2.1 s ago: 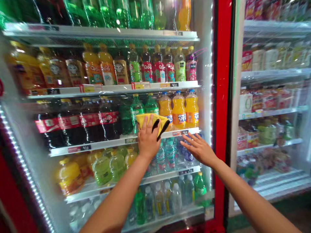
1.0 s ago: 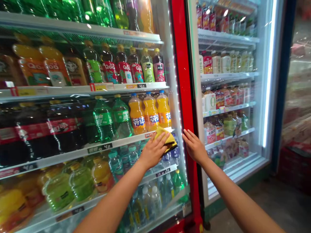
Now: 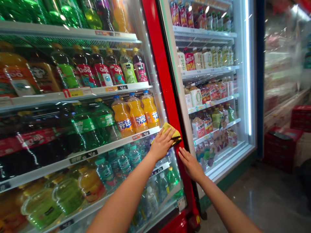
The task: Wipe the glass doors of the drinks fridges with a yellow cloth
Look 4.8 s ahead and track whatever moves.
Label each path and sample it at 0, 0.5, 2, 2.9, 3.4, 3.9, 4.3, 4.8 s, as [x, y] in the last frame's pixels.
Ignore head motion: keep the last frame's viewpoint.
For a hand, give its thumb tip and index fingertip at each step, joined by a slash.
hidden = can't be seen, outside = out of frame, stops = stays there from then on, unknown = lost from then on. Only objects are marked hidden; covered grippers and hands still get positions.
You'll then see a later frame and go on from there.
yellow cloth with black trim: [170, 135] [160, 154] [76, 183] [45, 189] [12, 218] outside outside outside
left hand: [170, 143]/[173, 141] [159, 162]/[162, 161] [92, 190]/[84, 174] [63, 198]/[56, 181] [38, 222]/[27, 203] outside outside outside
right hand: [188, 162]/[178, 152] [190, 167]/[178, 155] [145, 174]/[145, 160] [126, 177]/[130, 163] [93, 197]/[85, 183] [86, 207]/[76, 191] [49, 227]/[46, 205] outside

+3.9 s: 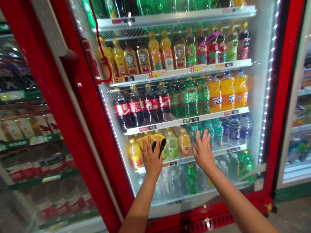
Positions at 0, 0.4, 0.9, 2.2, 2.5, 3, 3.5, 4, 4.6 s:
yellow cloth with black trim: [152, 142] [139, 141] [134, 150] [118, 161] [119, 167] [124, 180] [148, 166] [165, 163] [171, 157]
left hand: [160, 150]/[160, 137] [148, 148]/[146, 135] [138, 160]/[139, 148] [129, 167]/[123, 156] [128, 172]/[120, 163] [132, 188]/[124, 180] [152, 174]/[147, 165] [163, 173]/[170, 161] [168, 167]/[175, 161]
right hand: [195, 146]/[199, 130] [180, 148]/[182, 133] [165, 155]/[153, 144] [163, 160]/[149, 153] [163, 162]/[152, 156] [175, 176]/[165, 173] [186, 169]/[180, 165] [193, 162]/[187, 155] [212, 157]/[201, 154]

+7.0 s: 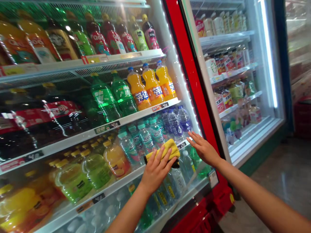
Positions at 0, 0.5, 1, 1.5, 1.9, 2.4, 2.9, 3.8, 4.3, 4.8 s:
yellow cloth with black trim: [164, 153] [186, 137] [193, 119] [198, 124] [190, 134] [167, 148] [144, 172] [116, 207] [95, 215] [71, 230]
left hand: [169, 162]/[177, 156] [189, 144]/[197, 137] [195, 129]/[204, 121] [201, 135]/[209, 127] [192, 146]/[201, 138] [171, 160]/[179, 150] [147, 182]/[156, 170] [119, 215]/[127, 199] outside/[105, 212] outside/[78, 228]
right hand: [198, 145]/[186, 139] [209, 140]/[203, 131] [214, 144]/[208, 132] [221, 158]/[212, 147] [221, 157]/[214, 144] [204, 159]/[195, 146] [186, 167]/[176, 155] [152, 192]/[138, 184] [129, 202]/[120, 203] [103, 216]/[91, 218]

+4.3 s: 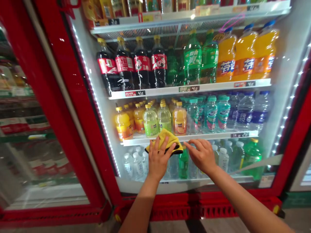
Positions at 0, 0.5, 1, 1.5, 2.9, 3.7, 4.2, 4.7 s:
yellow cloth with black trim: [165, 142] [150, 143] [136, 145] [112, 151] [116, 168] [161, 163] [171, 153] [183, 143]
left hand: [161, 152]/[174, 143] [146, 155]/[157, 144] [134, 161]/[141, 146] [117, 166]/[114, 148] [125, 174]/[115, 165] [157, 168]/[168, 164] [171, 161]/[181, 154] [183, 153]/[191, 142]
right hand: [190, 146]/[184, 144] [171, 145]/[163, 143] [162, 153]/[152, 147] [153, 157]/[141, 151] [160, 165]/[148, 161] [195, 166]/[185, 160] [208, 162]/[197, 154] [233, 158]/[220, 148]

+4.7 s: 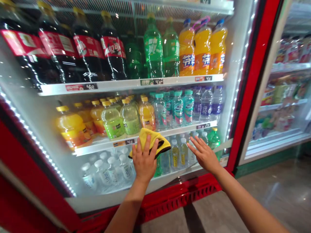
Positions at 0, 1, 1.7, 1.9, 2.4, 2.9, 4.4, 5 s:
yellow cloth with black trim: [151, 144] [198, 136] [195, 143] [199, 138] [213, 142] [222, 145] [228, 154] [206, 156]
left hand: [152, 154]/[158, 142] [196, 144]/[208, 134] [182, 156]/[188, 144] [186, 151]/[194, 140] [199, 155]/[206, 144] [198, 160]/[204, 149] [194, 173]/[204, 163] [187, 176]/[195, 165]
right hand: [198, 151]/[186, 144] [217, 144]/[220, 131] [194, 153]/[190, 144] [198, 149]/[191, 142] [212, 152]/[208, 142] [213, 154]/[221, 143] [220, 157]/[231, 150] [201, 166]/[205, 151]

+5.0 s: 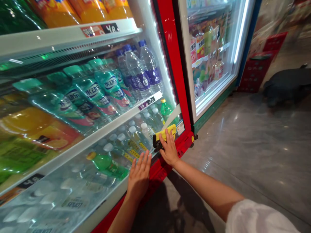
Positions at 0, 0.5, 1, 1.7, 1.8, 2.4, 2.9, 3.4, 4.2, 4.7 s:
yellow cloth with black trim: [164, 136] [161, 148] [160, 157] [127, 186] [130, 184] [98, 228] outside outside outside outside
left hand: [149, 169]/[152, 155] [124, 196]/[132, 178] [111, 220]/[121, 198] outside/[104, 221] outside/[94, 231] outside outside outside outside outside
right hand: [163, 147]/[160, 133] [164, 160]/[151, 155] [163, 165]/[149, 169] [128, 200]/[114, 210] [133, 197]/[119, 205] outside outside outside outside outside

